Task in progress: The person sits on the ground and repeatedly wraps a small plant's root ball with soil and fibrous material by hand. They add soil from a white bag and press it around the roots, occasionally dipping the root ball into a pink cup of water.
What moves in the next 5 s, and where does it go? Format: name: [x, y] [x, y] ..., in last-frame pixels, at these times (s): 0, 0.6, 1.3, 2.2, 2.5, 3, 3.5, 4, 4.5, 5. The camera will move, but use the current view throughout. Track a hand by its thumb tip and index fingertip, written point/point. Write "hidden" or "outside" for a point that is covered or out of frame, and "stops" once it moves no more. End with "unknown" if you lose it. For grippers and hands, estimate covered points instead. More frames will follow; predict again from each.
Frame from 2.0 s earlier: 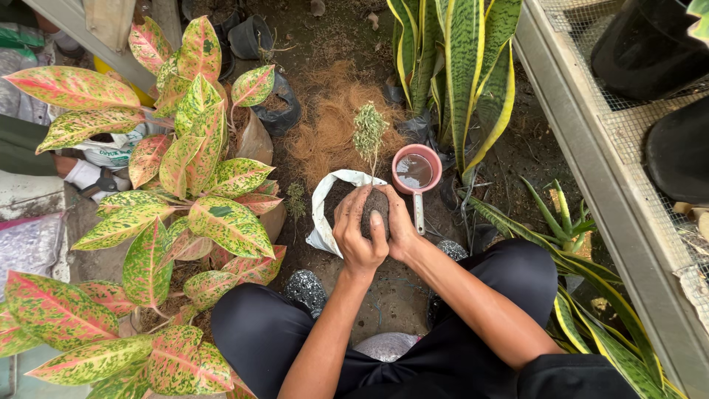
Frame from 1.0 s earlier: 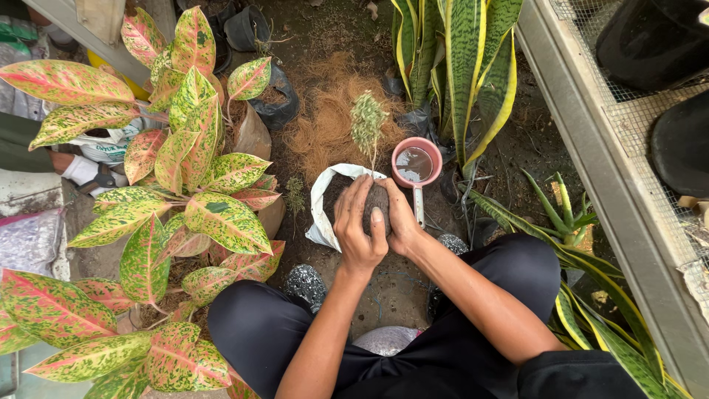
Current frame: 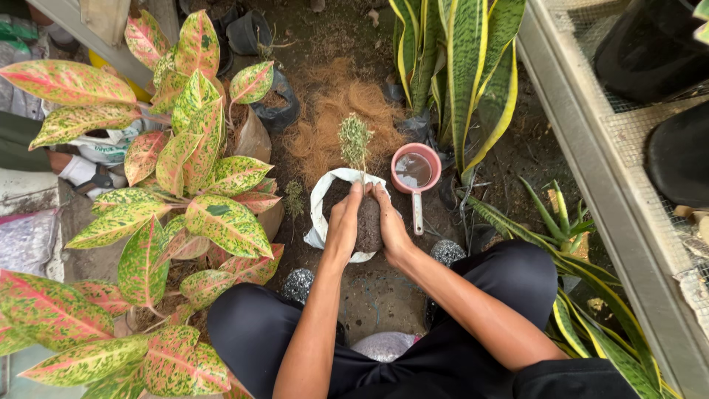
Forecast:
left hand: [355, 186]/[371, 185] [375, 197]/[382, 197] [373, 195]/[380, 197] [349, 192]/[370, 198] [346, 190]/[362, 194] [358, 191]/[373, 192] [353, 186]/[374, 193] [357, 196]/[354, 168] [381, 206]/[381, 192] [377, 207]/[377, 192]

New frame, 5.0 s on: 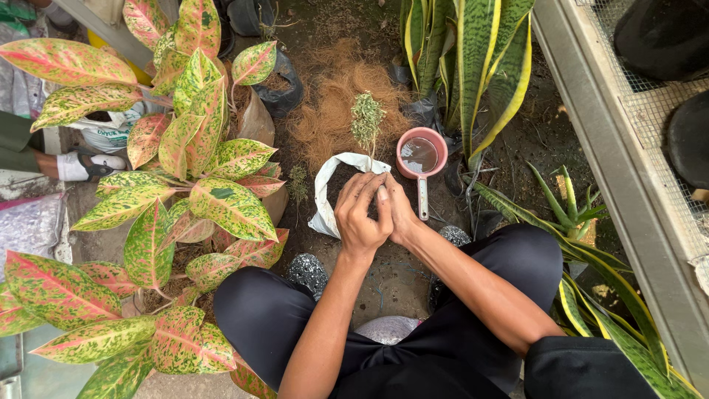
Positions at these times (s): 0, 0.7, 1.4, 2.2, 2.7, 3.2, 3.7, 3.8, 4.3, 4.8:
small variegated plant with soil root ball: [373, 202] [359, 195] [377, 196] [389, 169] stops
left hand: [382, 191]/[382, 175] [329, 173]/[353, 168] [383, 195]/[377, 174] [418, 172]/[397, 140] [413, 173]/[393, 137] [406, 162]/[398, 130] [414, 176]/[402, 148] [414, 179]/[401, 146] [408, 177]/[403, 145] [405, 180]/[405, 144]
right hand: [383, 176]/[368, 179] [397, 158]/[349, 180] [391, 167]/[367, 170] [390, 140]/[376, 143] [393, 133]/[376, 139] [397, 120]/[359, 134] [398, 134]/[376, 146] [395, 133]/[374, 146] [396, 130]/[378, 143] [402, 127]/[381, 138]

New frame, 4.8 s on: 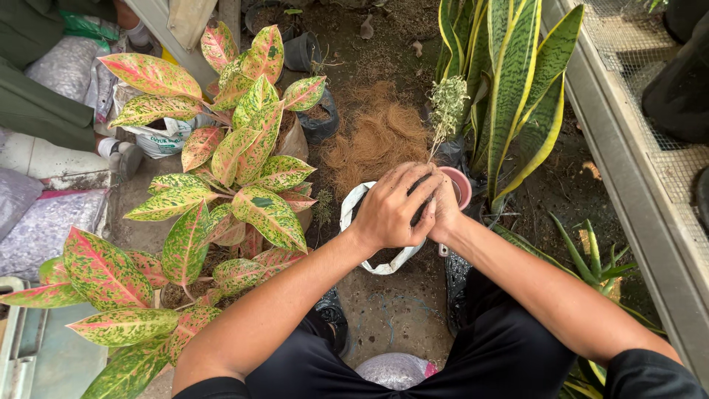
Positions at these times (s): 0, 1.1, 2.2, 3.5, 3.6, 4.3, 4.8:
small variegated plant with soil root ball: [420, 197] [423, 198] [421, 191] [419, 189] [417, 188] [424, 184] [427, 180]
left hand: [432, 206]/[437, 175] [435, 207]/[443, 176] [402, 175]/[402, 137] [431, 197]/[400, 144] [428, 196]/[396, 141] [422, 199]/[403, 140] [422, 197]/[406, 143]
right hand: [431, 164]/[411, 172] [438, 161]/[415, 165] [434, 158]/[408, 165] [436, 154]/[410, 164] [437, 153]/[409, 165] [445, 147]/[416, 158] [445, 146]/[416, 156]

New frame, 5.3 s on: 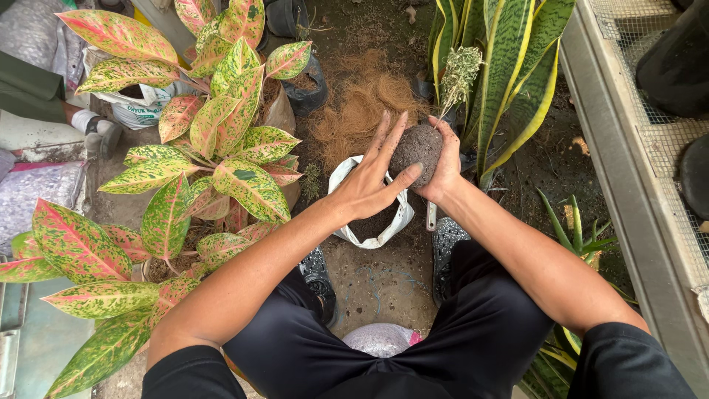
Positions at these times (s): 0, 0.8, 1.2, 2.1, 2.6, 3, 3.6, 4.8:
small variegated plant with soil root ball: [417, 153] [407, 164] [402, 167] [414, 174] [412, 174] [416, 163] [413, 165] [412, 169]
left hand: [416, 171]/[400, 113] [425, 172]/[424, 146] [412, 165]/[415, 147] [427, 186]/[435, 155] [431, 187]/[436, 152] [429, 180]/[439, 149] [428, 178]/[434, 145] [417, 205]/[414, 135]
right hand: [436, 119]/[408, 128] [420, 125]/[391, 135] [422, 125]/[381, 138] [428, 135]/[407, 145] [423, 131]/[406, 140] [428, 128]/[403, 138] [422, 129]/[401, 138] [423, 130]/[393, 139]

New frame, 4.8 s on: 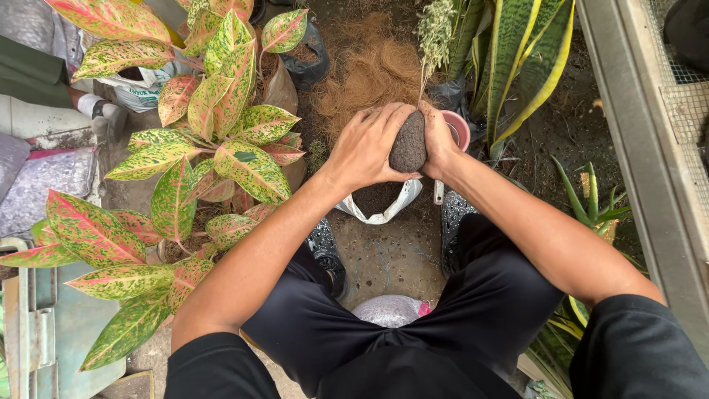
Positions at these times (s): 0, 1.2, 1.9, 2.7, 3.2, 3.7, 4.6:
right hand: [421, 99]/[391, 110] [443, 78]/[394, 110] [425, 100]/[392, 115] [422, 93]/[388, 107] [418, 101]/[392, 112] [416, 100]/[390, 111] [422, 96]/[395, 105]

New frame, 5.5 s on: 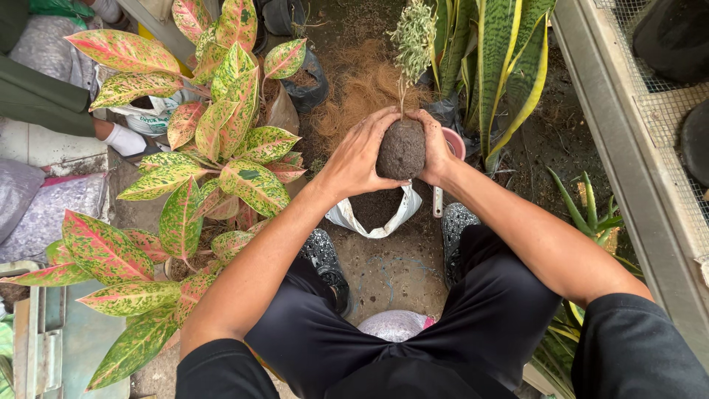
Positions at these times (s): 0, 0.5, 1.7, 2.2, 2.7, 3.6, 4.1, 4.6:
small variegated plant with soil root ball: [402, 147] [404, 150] [401, 130] [392, 139] [393, 140] [392, 146] [400, 148] [399, 145]
left hand: [404, 186]/[394, 111] [408, 189]/[398, 114] [415, 155]/[390, 105] [398, 166]/[382, 106] [363, 160]/[360, 122] [393, 188]/[378, 177] [386, 203]/[369, 187] [389, 202]/[369, 188]
right hand: [415, 111]/[391, 122] [411, 112]/[385, 125] [447, 96]/[403, 101] [416, 113]/[381, 125] [416, 120]/[401, 120] [411, 127]/[387, 129] [417, 136]/[390, 138] [417, 133]/[391, 137]

